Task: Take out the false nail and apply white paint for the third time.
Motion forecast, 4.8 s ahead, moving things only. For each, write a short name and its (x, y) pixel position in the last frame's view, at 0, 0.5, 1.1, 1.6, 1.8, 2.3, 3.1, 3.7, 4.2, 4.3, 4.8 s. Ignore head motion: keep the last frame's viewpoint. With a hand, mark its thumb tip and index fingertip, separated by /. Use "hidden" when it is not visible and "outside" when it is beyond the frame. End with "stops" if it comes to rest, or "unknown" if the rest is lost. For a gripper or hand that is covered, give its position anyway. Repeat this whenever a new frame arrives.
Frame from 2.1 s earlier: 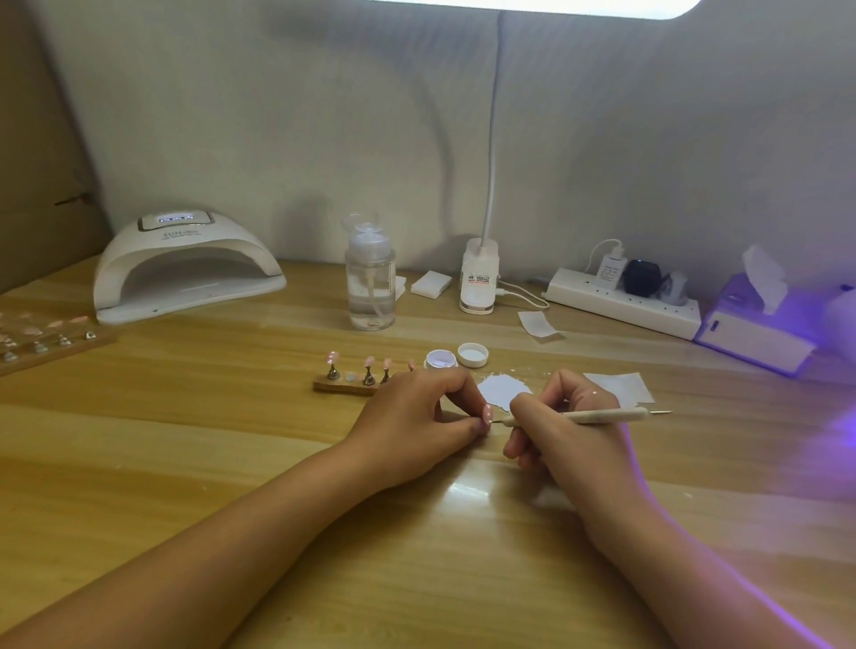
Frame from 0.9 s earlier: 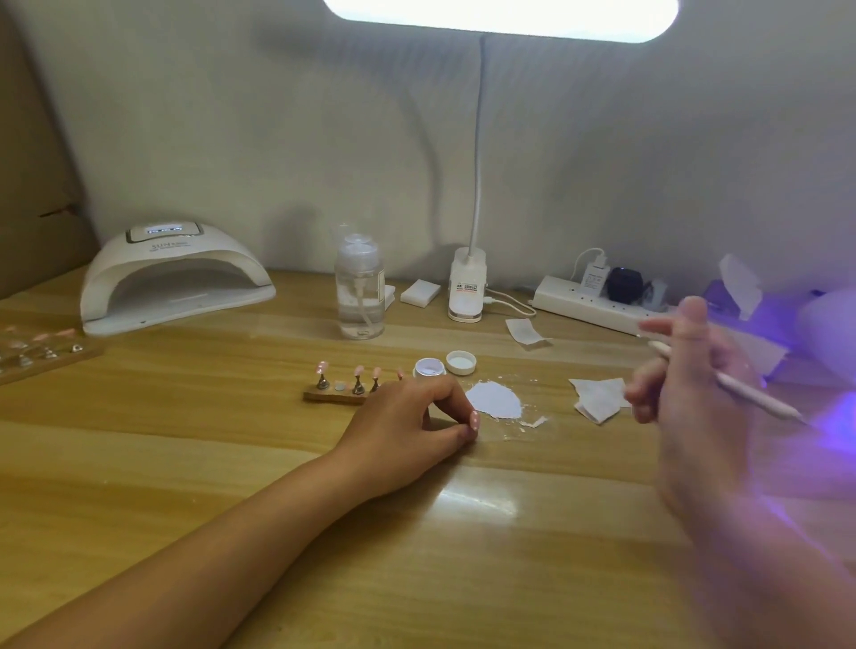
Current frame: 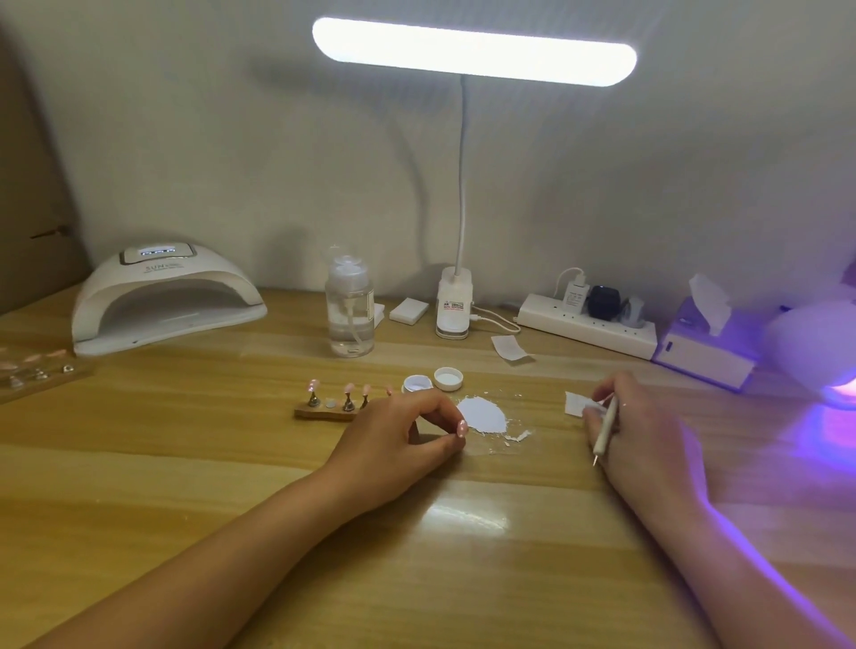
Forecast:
white dotting tool: (606, 427) (529, 453) (525, 459) (521, 460) (524, 459) (518, 464) (604, 414) (620, 405) stops
pink false nail on metal stand: (461, 430) (455, 419) (461, 425) (464, 432) (466, 433) (464, 436) (463, 431) (304, 326) (314, 378) stops
small white wipe: (580, 404) (498, 424) (489, 433) (488, 439) (491, 438) (488, 442) (567, 390) (559, 417) stops
left hand: (465, 436)/(464, 437) (462, 426)/(464, 425) (461, 431)/(469, 431) (461, 436)/(465, 434) (464, 438)/(470, 435) (464, 437)/(468, 437) (462, 432)/(465, 435) (332, 340)/(327, 334) (339, 390)/(334, 381) (335, 396)/(334, 386) (333, 418)/(336, 391)
right hand: (589, 407)/(597, 401) (478, 427)/(483, 425) (466, 435)/(480, 432) (470, 439)/(483, 438) (473, 435)/(486, 436) (471, 442)/(481, 442) (559, 381)/(566, 386) (587, 383)/(588, 373) (587, 382)/(579, 386) stops

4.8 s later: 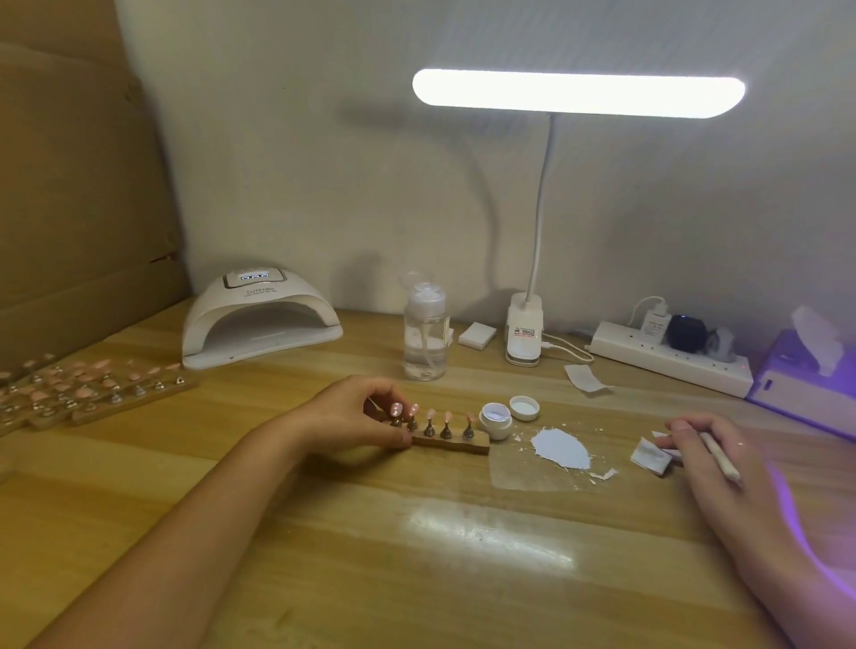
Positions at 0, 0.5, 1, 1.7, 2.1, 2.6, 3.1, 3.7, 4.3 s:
white dotting tool: (714, 451) (714, 451) (711, 451) (712, 451) (718, 449) (678, 450) (646, 461) (637, 460) (661, 447)
pink false nail on metal stand: (429, 424) (429, 424) (429, 424) (429, 424) (415, 409) (434, 379) (537, 446) (549, 469) (551, 461)
wooden nail holder strip: (432, 439) (436, 430) (421, 424) stops
left hand: (414, 441)/(416, 415) (419, 435)/(421, 407) (401, 426)/(403, 406) (412, 425)/(414, 394) (422, 410)/(417, 405) (440, 379)/(432, 375) (532, 452)/(538, 450) (546, 478)/(555, 477) (547, 470)/(551, 467)
right hand: (679, 421)/(668, 428) (680, 422)/(666, 429) (678, 422)/(667, 431) (676, 420)/(665, 430) (687, 411)/(670, 424) (623, 413)/(622, 417) (609, 454)/(624, 467) (595, 435)/(614, 459) (613, 402)/(611, 414)

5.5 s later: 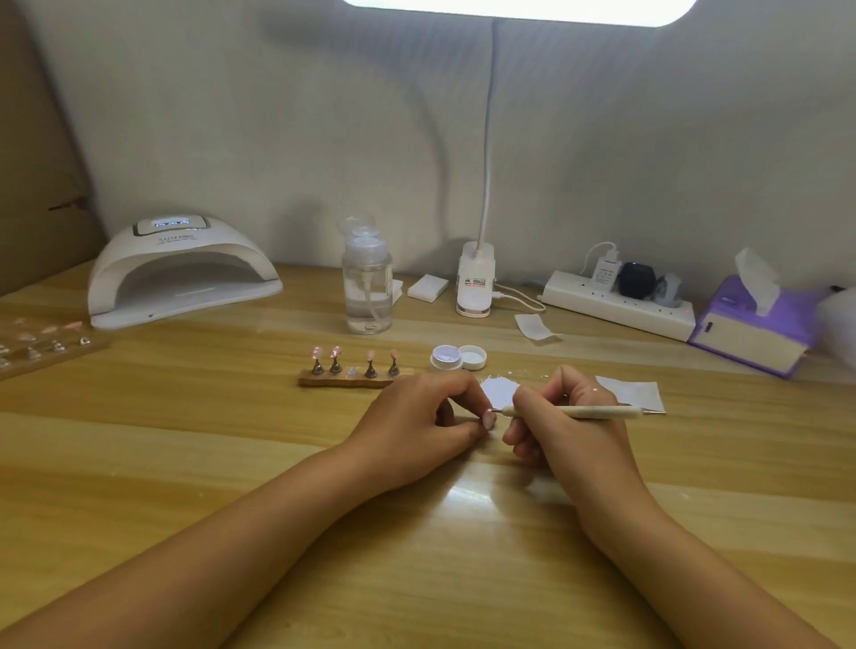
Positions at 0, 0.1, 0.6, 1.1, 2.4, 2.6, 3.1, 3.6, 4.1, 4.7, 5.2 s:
white dotting tool: (575, 412) (574, 412) (575, 411) (629, 393) (577, 411) (574, 411) (626, 396) (577, 411) (577, 411) (578, 410) (611, 402)
right hand: (513, 400)/(530, 410) (515, 400)/(529, 409) (514, 398)/(533, 410) (560, 357)/(575, 371) (513, 403)/(538, 412) (513, 406)/(535, 413) (560, 375)/(577, 387) (512, 407)/(540, 425) (513, 409)/(539, 424) (515, 408)/(540, 422) (547, 380)/(569, 399)

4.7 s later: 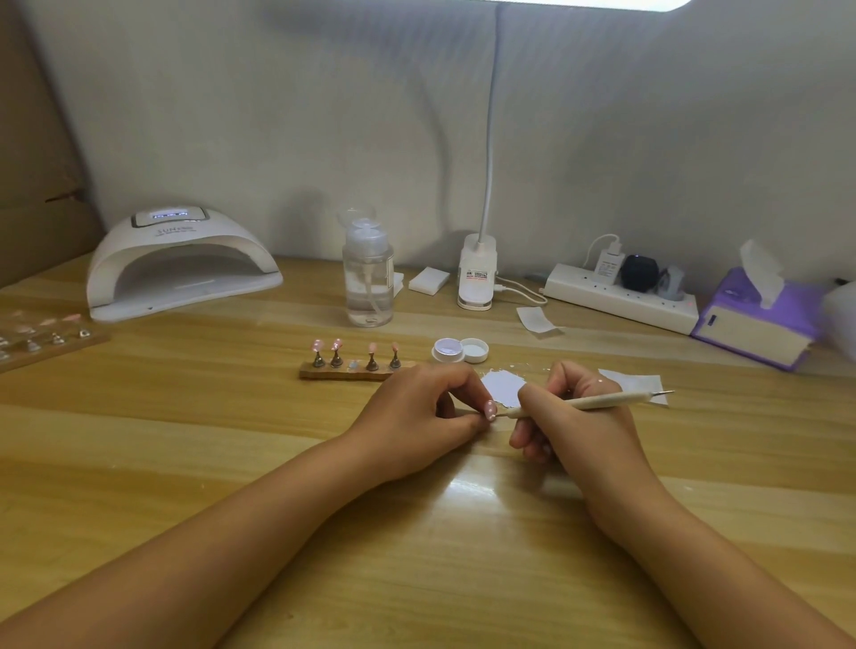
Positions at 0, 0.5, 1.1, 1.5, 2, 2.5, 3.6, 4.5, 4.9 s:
white dotting tool: (582, 403) (615, 395) (650, 394) (628, 395) (624, 394) (622, 395) (621, 393) (578, 396) (578, 394)
pink false nail on metal stand: (490, 409) (489, 410) (395, 290) (350, 320) (355, 346) (353, 350) stops
pink false nail on metal stand: (372, 357) (372, 357) (372, 357) (372, 357) (372, 357) (372, 357) (374, 355) (486, 398) (488, 405)
left hand: (486, 419)/(492, 414) (485, 416)/(491, 415) (408, 296)/(399, 295) (362, 332)/(354, 326) (365, 358)/(358, 348) (364, 361)/(359, 351) (380, 357)/(375, 354) (494, 413)/(495, 408) (487, 418)/(495, 417)
right hand: (518, 401)/(543, 415) (550, 373)/(572, 392) (597, 353)/(601, 383) (572, 356)/(581, 387) (565, 355)/(578, 387) (565, 356)/(576, 387) (566, 348)/(569, 372) (542, 383)/(555, 398) (538, 378)/(551, 394)

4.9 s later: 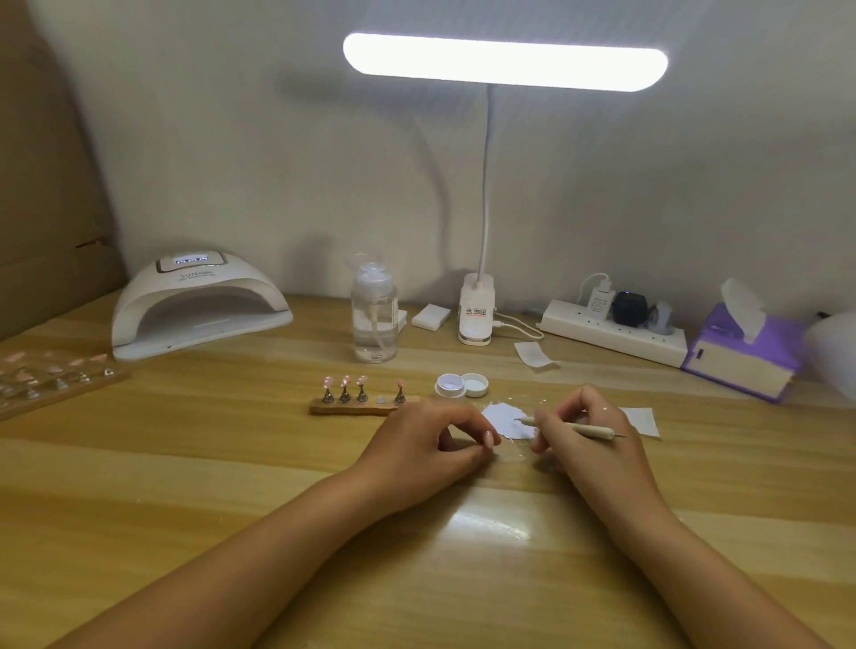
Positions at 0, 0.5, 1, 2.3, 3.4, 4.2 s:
white dotting tool: (572, 427) (587, 413) (591, 435) (574, 439) (586, 421) (589, 409)
right hand: (534, 412)/(547, 428) (556, 379)/(557, 383) (525, 416)/(543, 430) (514, 429)/(536, 439) (543, 410)/(557, 421) (534, 382)/(537, 397)

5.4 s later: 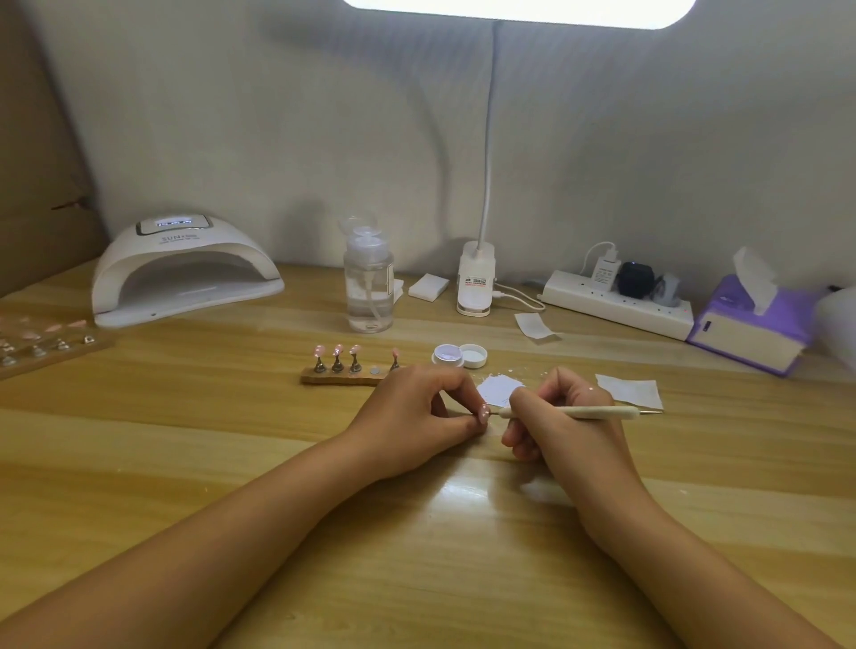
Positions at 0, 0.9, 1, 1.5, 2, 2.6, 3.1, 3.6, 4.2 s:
white dotting tool: (572, 412) (593, 409) (582, 411) (577, 413) (605, 387) (575, 404) (580, 411) (570, 414) (571, 414)
right hand: (511, 405)/(533, 416) (525, 394)/(556, 420) (516, 401)/(545, 424) (503, 373)/(524, 389) (560, 350)/(554, 369) (535, 385)/(549, 402) (512, 404)/(537, 414) (500, 412)/(521, 422) (502, 410)/(524, 418)

